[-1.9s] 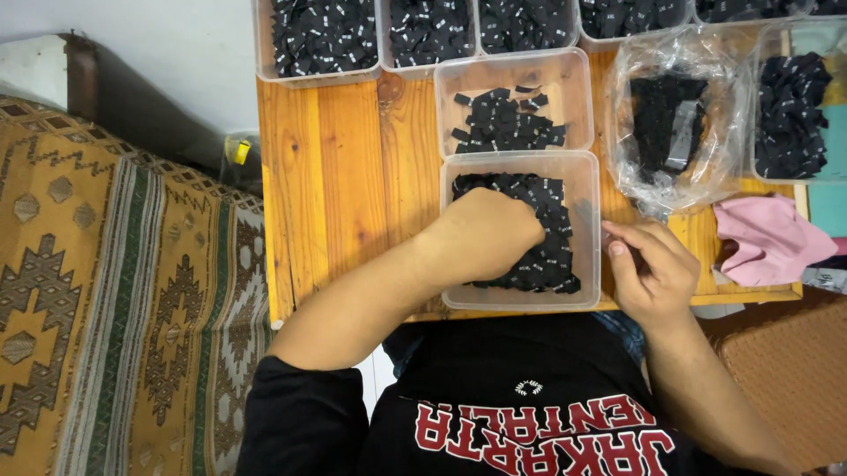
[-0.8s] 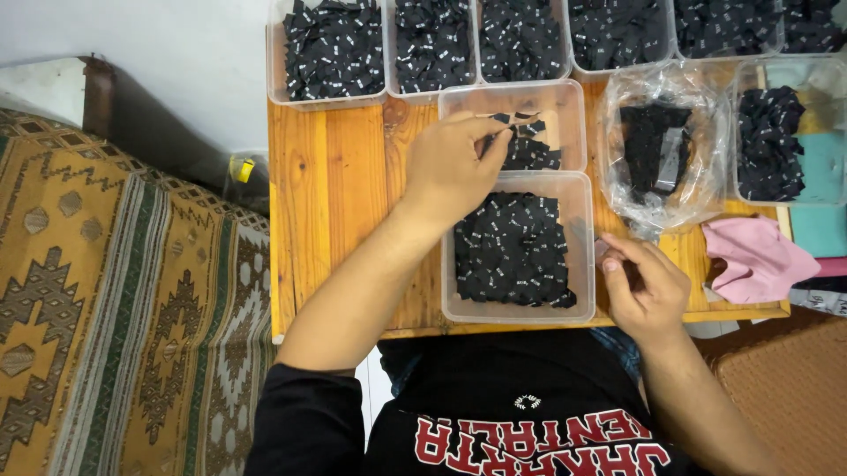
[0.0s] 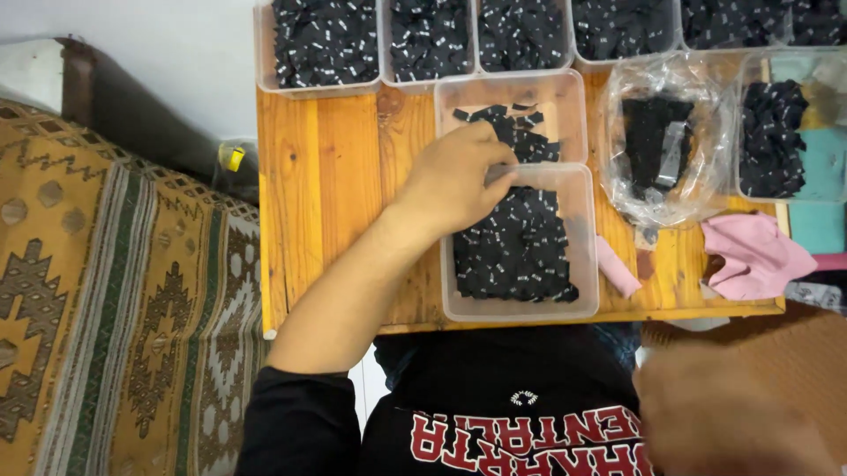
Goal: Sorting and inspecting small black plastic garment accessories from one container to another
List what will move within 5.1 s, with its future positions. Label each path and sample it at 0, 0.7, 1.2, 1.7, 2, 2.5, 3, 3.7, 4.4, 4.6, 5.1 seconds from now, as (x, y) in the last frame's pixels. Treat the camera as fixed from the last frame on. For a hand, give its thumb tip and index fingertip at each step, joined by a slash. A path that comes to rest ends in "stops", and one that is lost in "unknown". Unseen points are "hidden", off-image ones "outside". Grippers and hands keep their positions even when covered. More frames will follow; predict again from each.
left hand: (514, 176)/(511, 173) (506, 145)/(507, 149) (503, 145)/(495, 158) (514, 204)/(510, 194) (521, 205)/(513, 202) (510, 167)/(511, 154) (524, 223)/(517, 199) (509, 212)/(509, 198) (484, 167)/(503, 164) (480, 161)/(500, 160) (395, 82)/(407, 85)
right hand: (654, 394)/(661, 404) (531, 255)/(521, 247) (513, 259)/(528, 253) (522, 223)/(520, 213) (527, 210)/(527, 201) (530, 206)/(530, 199) (529, 204)/(517, 192) (547, 209)/(537, 203) (509, 257)/(506, 255) (513, 254)/(510, 253) (523, 182)/(519, 172)

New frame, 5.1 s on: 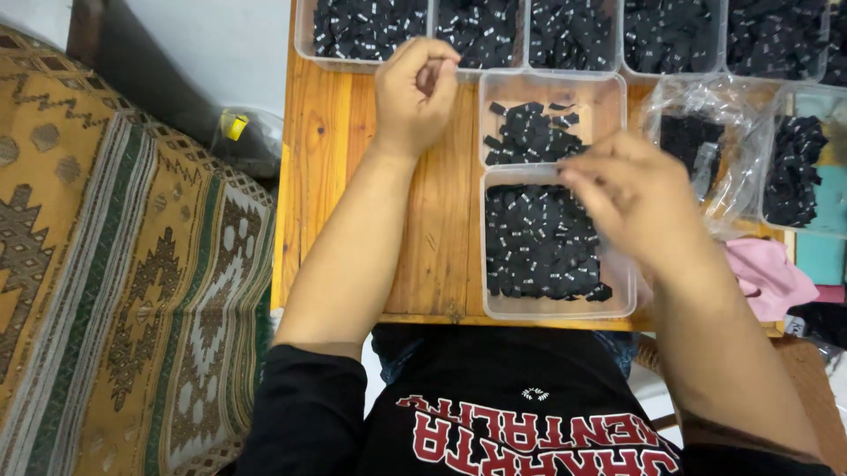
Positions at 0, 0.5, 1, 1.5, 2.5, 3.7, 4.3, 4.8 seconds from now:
small black garment label: hidden hidden hidden hidden hidden (560, 176) (573, 124) (569, 118)
left hand: (448, 64)/(461, 70) (397, 44)/(412, 52) (284, 24)/(285, 12) (306, 16)/(303, 13) (319, 18)/(314, 37) (325, 31)/(305, 8) (326, 38)/(302, 6) (325, 38)/(303, 5)
right hand: (566, 182)/(562, 172) (556, 196)/(548, 178) (530, 268)/(512, 253) (565, 174)/(561, 167) (528, 266)/(536, 249) (568, 193)/(572, 201) (581, 139)/(590, 150) (588, 127)/(593, 139)

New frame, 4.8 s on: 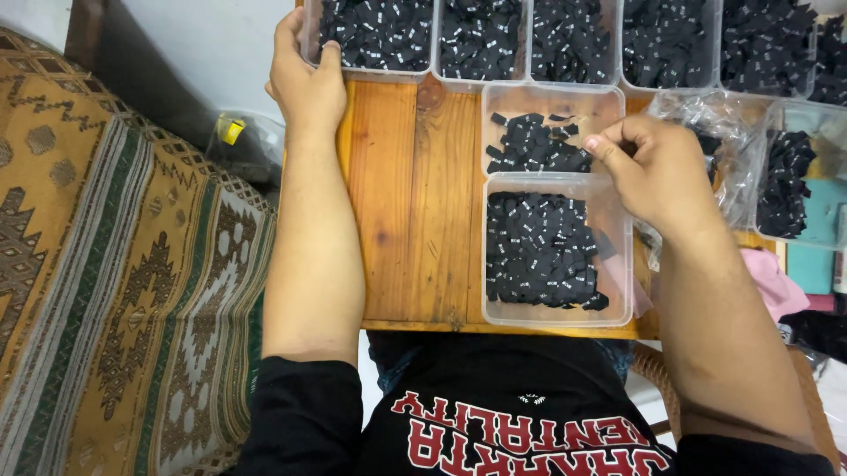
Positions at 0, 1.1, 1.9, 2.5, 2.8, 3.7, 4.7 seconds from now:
small black garment label: hidden hidden hidden (542, 235) (574, 131) hidden hidden
left hand: (329, 47)/(308, 13) (335, 44)/(320, 36) (338, 40)/(327, 43) (337, 41)/(323, 40) (334, 47)/(312, 19) (335, 45)/(325, 41) (334, 48)/(315, 19)
right hand: (589, 139)/(594, 150) (533, 258)/(519, 255) (538, 281)/(535, 282) (547, 245)/(540, 236) (594, 136)/(596, 126) (525, 275)/(543, 271) (580, 148)/(578, 126)

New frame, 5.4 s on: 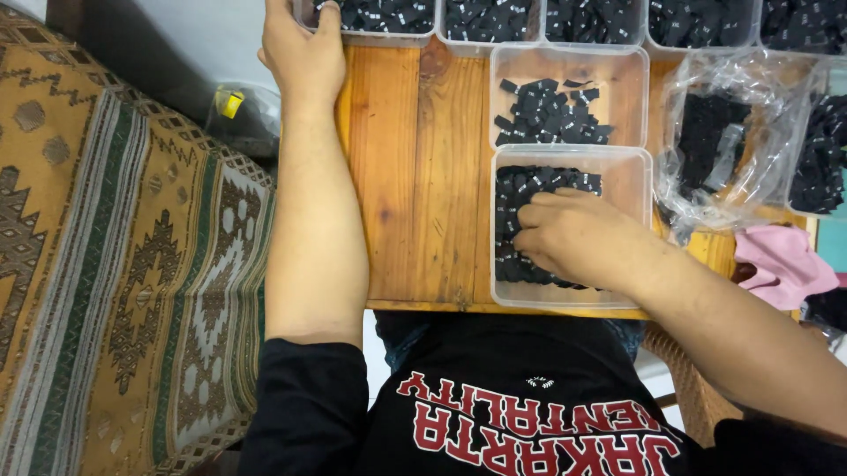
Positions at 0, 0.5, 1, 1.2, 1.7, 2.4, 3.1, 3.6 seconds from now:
right hand: (530, 251)/(537, 253) (544, 225)/(562, 233) (577, 156)/(576, 148) (589, 124)/(590, 109) (515, 235)/(520, 221) (555, 145)/(554, 136) (531, 251)/(535, 243) (533, 242)/(521, 232)

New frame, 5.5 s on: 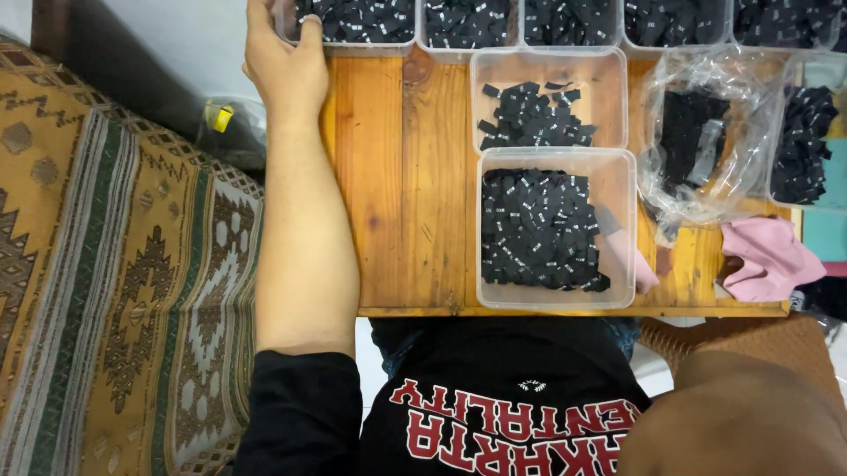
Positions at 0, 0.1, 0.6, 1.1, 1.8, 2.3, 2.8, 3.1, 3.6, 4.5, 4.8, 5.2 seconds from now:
right hand: (654, 441)/(660, 438) (623, 389)/(631, 386) (530, 229)/(526, 210) (534, 230)/(521, 224) (538, 225)/(545, 226) (539, 215)/(546, 212) (522, 231)/(517, 220) (516, 232)/(529, 233) (526, 230)/(530, 232) (538, 219)/(538, 221) (537, 216)/(530, 218) (534, 206)/(528, 199)

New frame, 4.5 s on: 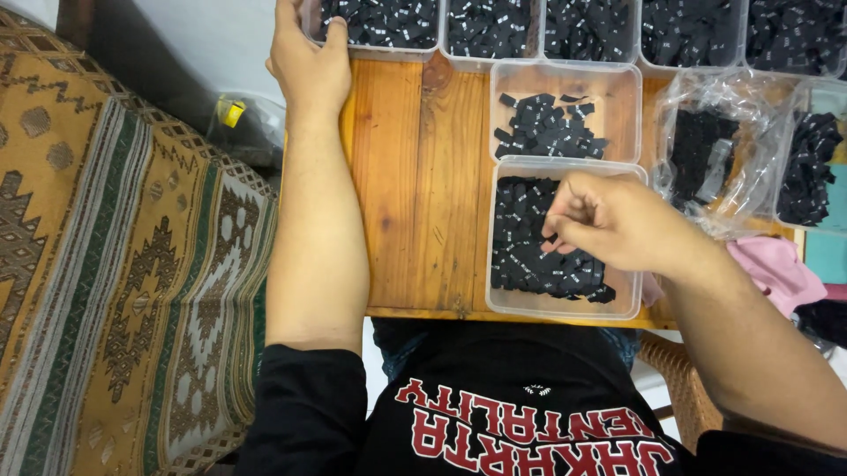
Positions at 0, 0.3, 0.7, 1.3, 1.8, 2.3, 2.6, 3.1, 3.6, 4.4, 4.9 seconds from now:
right hand: (553, 227)/(554, 228) (553, 223)/(546, 225) (550, 214)/(544, 206) (536, 228)/(526, 217) (521, 240)/(522, 238) (565, 183)/(548, 187) (584, 135)/(584, 98) (546, 242)/(560, 238) (567, 232)/(543, 233) (594, 142)/(581, 127) (544, 209)/(533, 198)

